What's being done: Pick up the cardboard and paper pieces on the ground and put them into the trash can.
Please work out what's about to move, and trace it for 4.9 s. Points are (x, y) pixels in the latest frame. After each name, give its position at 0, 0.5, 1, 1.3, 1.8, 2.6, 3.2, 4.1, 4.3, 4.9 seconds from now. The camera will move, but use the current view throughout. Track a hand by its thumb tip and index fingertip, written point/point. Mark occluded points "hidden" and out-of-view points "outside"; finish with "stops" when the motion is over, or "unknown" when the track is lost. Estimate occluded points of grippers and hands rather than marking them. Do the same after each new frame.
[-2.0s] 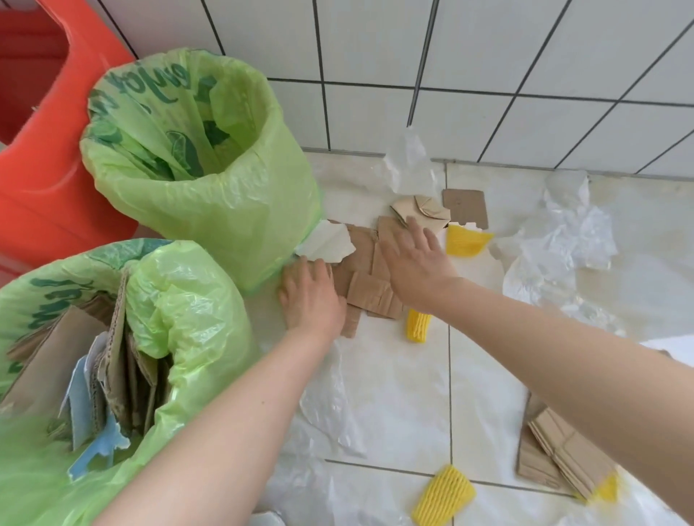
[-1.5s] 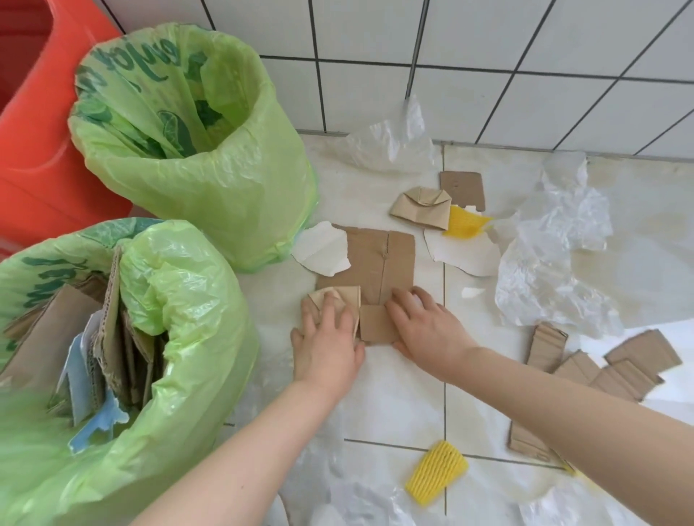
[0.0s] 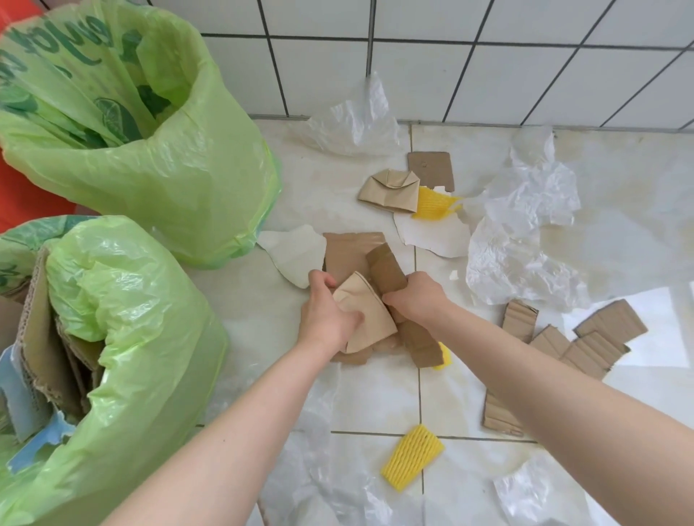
large rectangular cardboard piece: (352, 277) (354, 280) (309, 231) (322, 233) (309, 240) outside hidden outside outside outside
flattened tan paper cup: (363, 312) (346, 306) (323, 266) (331, 271) (324, 273) (87, 369) outside outside outside outside
folded brown cardboard strip: (403, 304) (446, 248) (397, 197) (406, 212) (389, 214) (286, 336) outside outside outside outside
crumpled tan paper cup: (390, 190) (390, 190) (390, 190) (375, 169) (356, 164) hidden hidden hidden hidden hidden
torn off-white paper piece: (293, 253) (293, 253) (287, 240) (284, 234) (274, 240) outside hidden hidden hidden hidden
left hand: (358, 311)/(333, 286) (346, 306)/(343, 292) (313, 259)/(286, 255) (320, 266)/(292, 256) (317, 266)/(290, 255) (97, 339)/(56, 310) outside outside outside outside
right hand: (390, 298)/(395, 300) (431, 236)/(431, 237) (379, 184)/(396, 184) (392, 204)/(392, 193) (381, 198)/(381, 182) (281, 290)/(307, 238) (16, 211)/(4, 205) (8, 272)/(69, 261) (12, 320)/(93, 316) outside/(60, 327)

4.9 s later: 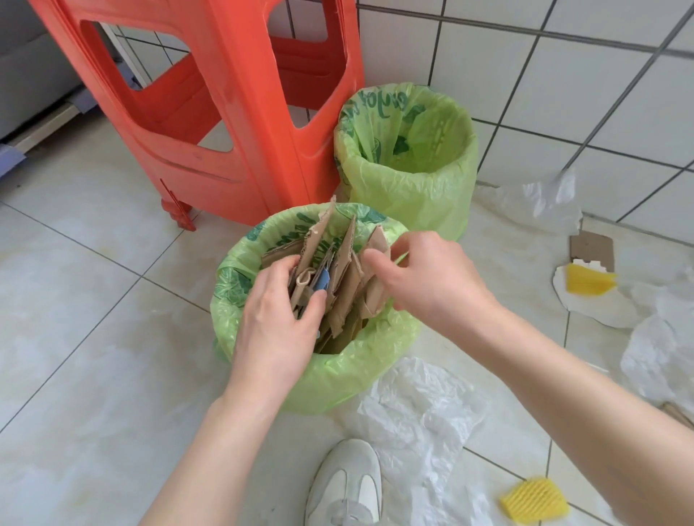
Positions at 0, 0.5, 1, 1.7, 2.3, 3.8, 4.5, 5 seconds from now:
flattened tan paper cup: (301, 285) (319, 289) (312, 306) stops
folded brown cardboard strip: (352, 284) (350, 294) (357, 261) stops
crumpled tan paper cup: (376, 247) (368, 272) hidden hidden hidden hidden hidden hidden
round torn white paper piece: (596, 300) (596, 300) (596, 300) (596, 300) (604, 289) (587, 276) outside outside
small square cardboard piece: (592, 249) (592, 249) (592, 249) (592, 249) (591, 246) outside outside outside
left hand: (318, 289)/(301, 257) (312, 290)/(315, 265) (428, 279)/(439, 250) (585, 344)/(591, 338) (588, 306)/(608, 293) (587, 267)/(577, 255) (683, 458)/(683, 455) outside/(683, 454)
right hand: (367, 249)/(386, 268) (359, 288)/(377, 282) (505, 314)/(495, 287) (635, 317)/(627, 302) (621, 262)/(607, 233) outside outside outside

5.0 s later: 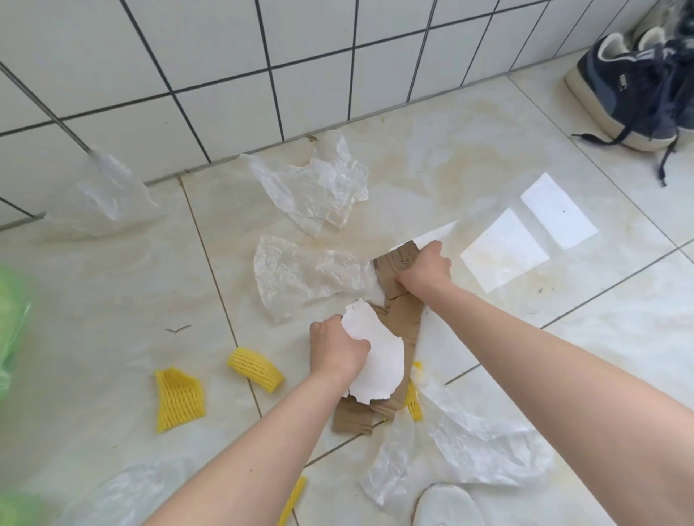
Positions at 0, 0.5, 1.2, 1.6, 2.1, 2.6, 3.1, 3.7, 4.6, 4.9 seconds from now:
round torn white paper piece: (374, 352) (372, 351) (369, 361) (357, 356) (358, 373) (372, 356) (339, 357) (82, 438) hidden hidden
small square cardboard piece: (397, 269) (448, 215) (409, 326) (404, 318) (445, 301) (419, 320) (395, 321) (297, 315) outside outside
small brown cardboard scrap: (418, 263) (424, 246) (419, 366) (412, 361) (443, 348) (427, 369) (406, 369) (303, 381) outside outside
wide creased cardboard piece: (403, 331) (403, 331) (408, 343) (396, 336) (421, 328) (411, 345) (384, 349) (259, 368) outside outside
long narrow cardboard strip: (356, 407) (356, 407) (381, 366) (369, 369) (364, 354) (383, 367) (346, 382) (36, 498) hidden hidden
left hand: (358, 340)/(351, 331) (352, 340)/(344, 330) (365, 354)/(358, 340) (352, 354)/(351, 341) (345, 368)/(345, 357) (370, 343)/(364, 341) (334, 344)/(329, 333) (68, 419)/(51, 413) unknown
right hand: (406, 274)/(429, 256) (443, 225)/(446, 217) (409, 339)/(409, 330) (403, 334)/(396, 323) (437, 311)/(444, 298) (417, 332)/(425, 321) (391, 335)/(395, 321) (258, 352)/(274, 318) unknown

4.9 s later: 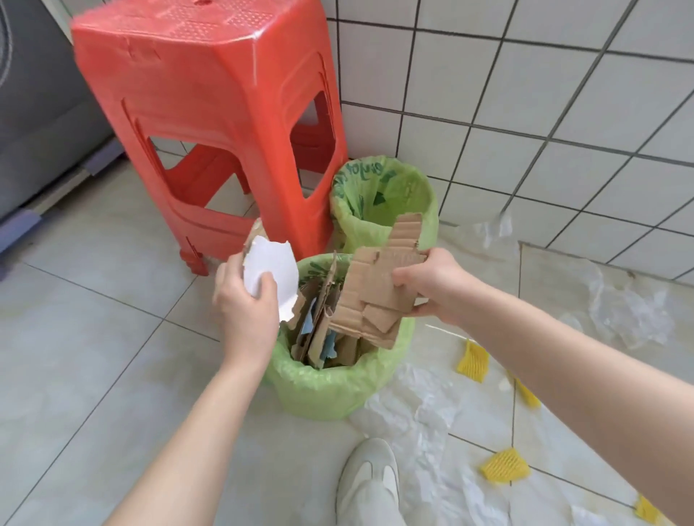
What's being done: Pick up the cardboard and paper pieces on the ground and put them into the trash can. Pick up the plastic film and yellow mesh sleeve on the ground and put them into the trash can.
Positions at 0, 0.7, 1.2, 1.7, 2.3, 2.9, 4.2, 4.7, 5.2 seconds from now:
round torn white paper piece: (272, 277) (314, 304) (306, 304) (326, 310) (320, 315) (328, 337) hidden hidden hidden
small square cardboard piece: (393, 279) (361, 284) (359, 277) (351, 294) (347, 301) (347, 301) hidden hidden hidden
wide creased cardboard piece: (369, 293) (348, 300) (339, 298) (349, 316) (361, 322) (361, 322) hidden hidden hidden
long narrow cardboard strip: (273, 277) (313, 290) (314, 283) (326, 290) (328, 294) (342, 307) hidden hidden hidden
clear plastic film scrap: hidden hidden hidden hidden outside outside (497, 515) (504, 521) (457, 517)
left hand: (260, 273)/(252, 253) (310, 328)/(303, 292) (311, 314)/(298, 286) (328, 317)/(323, 288) (325, 317)/(317, 283) (452, 441)/(468, 441) (438, 498)/(453, 498) (461, 481)/(475, 495) outside/(464, 503)
right hand: (391, 278)/(398, 268) (359, 292)/(359, 310) (333, 285)/(348, 315) (368, 322)/(360, 339) (394, 311)/(407, 321) (509, 478)/(502, 465) outside outside outside

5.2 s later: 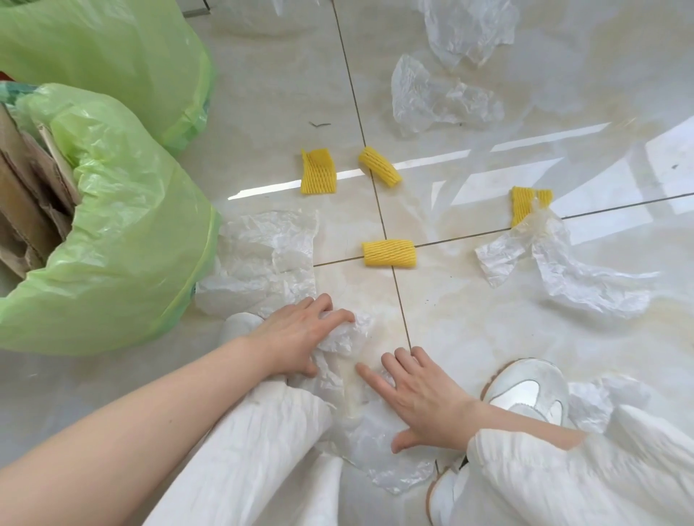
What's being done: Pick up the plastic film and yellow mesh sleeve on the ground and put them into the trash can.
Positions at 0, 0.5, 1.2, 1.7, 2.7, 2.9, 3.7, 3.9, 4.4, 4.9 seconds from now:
yellow mesh sleeve: (389, 254) (389, 254) (389, 254) (389, 254) (389, 254) (389, 254) (389, 254) (397, 236) (400, 253) (408, 241)
long crumpled plastic film: (569, 269) (569, 269) (569, 269) (569, 269) (569, 269) (569, 269) (591, 275) (571, 260) (565, 279) (546, 227)
clear plastic film scrap: (345, 336) (351, 301) (375, 307) (372, 297) hidden hidden (470, 288) (448, 265) (414, 283) (432, 260)
clear plastic film piece: (382, 445) (409, 343) (430, 352) (461, 327) hidden hidden hidden hidden hidden hidden
small whitish plastic film wad: (605, 399) (605, 399) (605, 399) (605, 399) (613, 381) (600, 364) hidden hidden hidden hidden
left hand: (315, 370)/(352, 319) (346, 317)/(351, 277) (351, 328)/(353, 306) (355, 308)/(353, 299) (478, 264)/(541, 244) (488, 261)/(551, 253) (430, 294)/(440, 278) (413, 269)/(418, 252) (378, 267)/(392, 260) (385, 246)/(403, 235)
right hand: (396, 456)/(374, 361) (435, 320)/(435, 290) (458, 358)/(441, 331) (480, 305)/(469, 298) (576, 404)/(613, 366) (586, 392)/(600, 347) (551, 306)/(555, 267) (577, 286)/(571, 258) (562, 309)/(564, 269) (548, 247)/(563, 221)

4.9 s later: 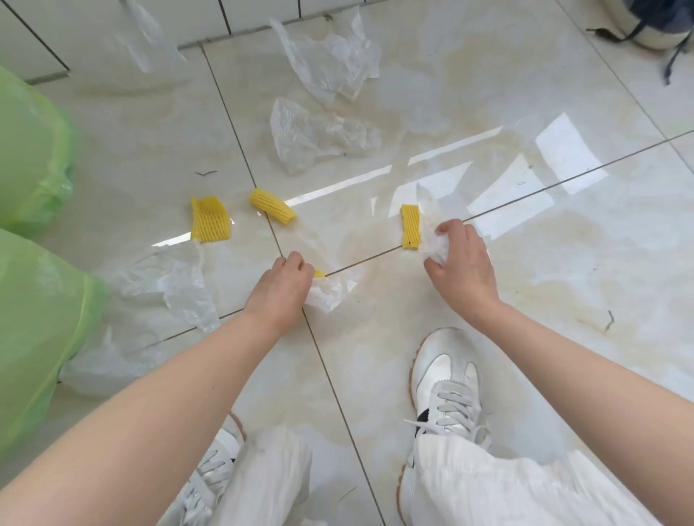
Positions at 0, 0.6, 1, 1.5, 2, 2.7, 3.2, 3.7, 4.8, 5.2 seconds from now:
yellow mesh sleeve: (316, 273) hidden hidden hidden hidden outside outside hidden hidden hidden
rolled yellow mesh sleeve: (273, 206) (270, 199) (283, 208) (271, 207) (133, 164) outside outside hidden hidden hidden
split yellow mesh sleeve: (412, 226) hidden hidden hidden (301, 219) outside outside hidden hidden hidden
long crumpled plastic film: (439, 236) (412, 197) (409, 206) (381, 205) (288, 156) outside outside outside outside outside
clear plastic film scrap: (332, 291) (285, 223) (298, 230) (288, 226) (188, 178) outside outside outside hidden hidden
left hand: (286, 285)/(304, 270) (254, 228)/(262, 208) (259, 223)/(279, 196) (247, 221)/(265, 200) (202, 203)/(185, 191) outside outside outside (140, 376)/(146, 353) (130, 402)/(142, 354)
right hand: (434, 259)/(441, 233) (408, 217)/(420, 193) (404, 229)/(411, 197) (398, 228)/(385, 197) (290, 185)/(280, 154) outside outside outside (232, 263)/(206, 255) (241, 283)/(183, 286)

